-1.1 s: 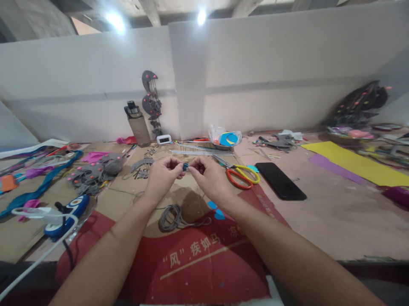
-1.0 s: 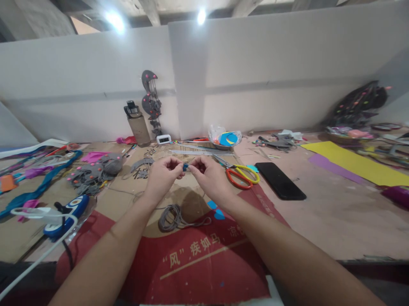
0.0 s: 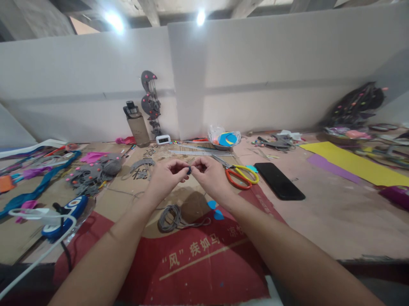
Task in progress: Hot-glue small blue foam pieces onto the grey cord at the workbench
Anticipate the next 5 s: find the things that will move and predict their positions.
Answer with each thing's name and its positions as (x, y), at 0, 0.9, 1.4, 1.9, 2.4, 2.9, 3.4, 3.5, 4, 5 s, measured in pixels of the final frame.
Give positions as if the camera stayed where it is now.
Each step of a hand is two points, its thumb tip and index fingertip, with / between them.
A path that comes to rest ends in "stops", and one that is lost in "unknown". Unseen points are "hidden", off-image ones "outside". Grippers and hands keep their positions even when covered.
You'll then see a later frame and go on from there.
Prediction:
blue hot glue gun: hidden hidden hidden (209, 176) (205, 171) (201, 154) (200, 162) (200, 162) (198, 162) (193, 169)
small blue foam piece: (189, 171) (186, 170) (188, 166) (171, 155) (163, 149) (165, 153) (173, 155) (173, 155) (173, 156) (183, 166)
left hand: (190, 169)/(190, 167) (186, 168)/(186, 170) (187, 164)/(185, 164) (169, 154)/(168, 154) (162, 151)/(160, 150) (165, 152)/(162, 152) (173, 156)/(170, 155) (173, 156)/(170, 155) (173, 156)/(171, 156) (182, 165)/(185, 163)
right hand: (193, 167)/(192, 170) (190, 166)/(188, 168) (193, 161)/(192, 163) (175, 181)/(175, 189) (207, 177)/(212, 178) (199, 166)/(197, 157) (197, 173)/(195, 168) (197, 173)/(194, 167) (196, 174)/(194, 168) (184, 172)/(188, 165)

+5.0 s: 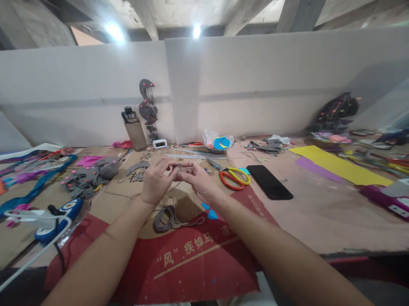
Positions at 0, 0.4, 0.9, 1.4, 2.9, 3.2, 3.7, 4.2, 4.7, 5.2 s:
blue hot glue gun: (187, 170) (184, 172) (184, 172) (184, 172) (184, 172) (184, 172) (197, 175) (203, 154) (197, 161) (192, 165)
small blue foam piece: (178, 167) (181, 167) (182, 168) (183, 168) (181, 164) (179, 162) (171, 159) (180, 167) (187, 177) (186, 180)
left hand: (177, 167)/(180, 165) (177, 168)/(182, 166) (178, 168)/(181, 168) (181, 167)/(181, 167) (180, 165)/(180, 165) (177, 162)/(176, 161) (172, 159)/(169, 157) (181, 166)/(178, 166) (189, 175)/(185, 176) (190, 175)/(185, 178)
right hand: (179, 172)/(183, 167) (186, 164)/(188, 169) (186, 165)/(187, 170) (188, 166)/(188, 170) (188, 171)/(180, 168) (187, 176)/(183, 177) (202, 183)/(203, 182) (196, 166)/(201, 162) (192, 172)/(196, 165) (192, 175)/(192, 167)

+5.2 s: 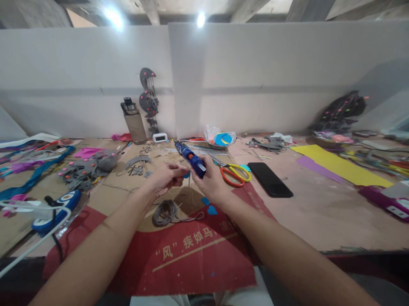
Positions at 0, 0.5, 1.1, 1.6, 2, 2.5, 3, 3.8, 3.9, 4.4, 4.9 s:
blue hot glue gun: (193, 160) (192, 158) (199, 151) (205, 148) (201, 154) (197, 159) (192, 163) stops
small blue foam piece: (187, 175) (184, 177) (185, 165) (178, 158) (174, 156) (168, 151) stops
left hand: (191, 170)/(186, 173) (187, 174)/(181, 176) (186, 164)/(185, 165) (177, 159)/(178, 157) (173, 157)/(175, 156) (169, 151)/(166, 150) stops
right hand: (193, 171)/(194, 162) (190, 170)/(189, 160) (192, 165)/(194, 160) (195, 158)/(197, 153) (189, 165)/(195, 161) (188, 170)/(189, 164) (186, 174)/(185, 169) stops

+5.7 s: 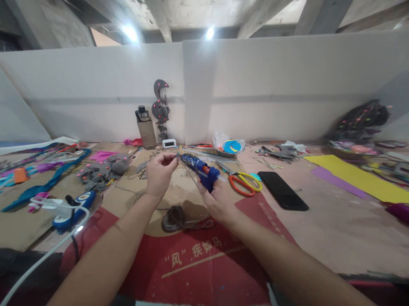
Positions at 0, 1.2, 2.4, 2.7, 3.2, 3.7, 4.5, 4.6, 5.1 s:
blue hot glue gun: (203, 169) (208, 159) (215, 174) stops
small blue foam piece: (178, 156) (183, 159) (184, 160) (186, 160) (183, 160) (191, 166) (195, 168) stops
left hand: (178, 157)/(177, 156) (183, 160)/(182, 159) (183, 163)/(184, 160) (185, 163)/(185, 161) (181, 163)/(182, 160) (189, 167)/(189, 165) (195, 169)/(195, 167) stops
right hand: (198, 181)/(197, 173) (204, 166)/(205, 164) (218, 198)/(216, 201) (254, 248)/(259, 258) (188, 170)/(197, 161) (196, 165)/(195, 167) stops

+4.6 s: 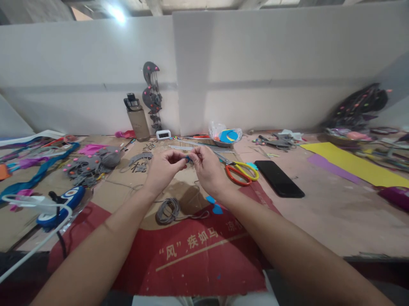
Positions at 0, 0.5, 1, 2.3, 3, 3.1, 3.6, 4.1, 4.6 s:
blue hot glue gun: (210, 165) (210, 165) (210, 165) (210, 165) (210, 165) (210, 165) (205, 164) (202, 163) (197, 144)
small blue foam piece: (188, 159) (189, 160) (188, 162) (185, 167) (179, 160) (174, 154) (155, 138) (165, 144) (164, 144)
left hand: (189, 160)/(189, 158) (190, 161)/(190, 159) (189, 159)/(189, 161) (188, 165)/(187, 165) (180, 156)/(178, 157) (175, 151)/(173, 153) (152, 139)/(149, 137) (163, 142)/(162, 142) (162, 143)/(161, 144)
right hand: (192, 153)/(192, 158) (190, 153)/(191, 157) (190, 155)/(190, 160) (185, 161)/(185, 163) (184, 163)/(184, 159) (182, 165)/(181, 166) (186, 158)/(185, 165) (202, 168)/(204, 170) (196, 161)/(193, 145)

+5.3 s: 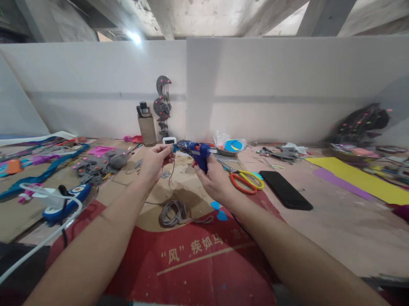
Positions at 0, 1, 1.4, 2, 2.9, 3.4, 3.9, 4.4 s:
blue hot glue gun: (197, 152) (197, 152) (197, 153) (201, 151) (197, 162) (195, 169) stops
small blue foam piece: (175, 149) (175, 148) (175, 148) (173, 146) (191, 159) (194, 160) stops
left hand: (175, 146)/(173, 148) (176, 146)/(173, 148) (175, 146)/(173, 148) (172, 144)/(169, 146) (188, 159)/(191, 159) (192, 158)/(192, 159) (193, 158)/(192, 160) (195, 160)/(192, 161)

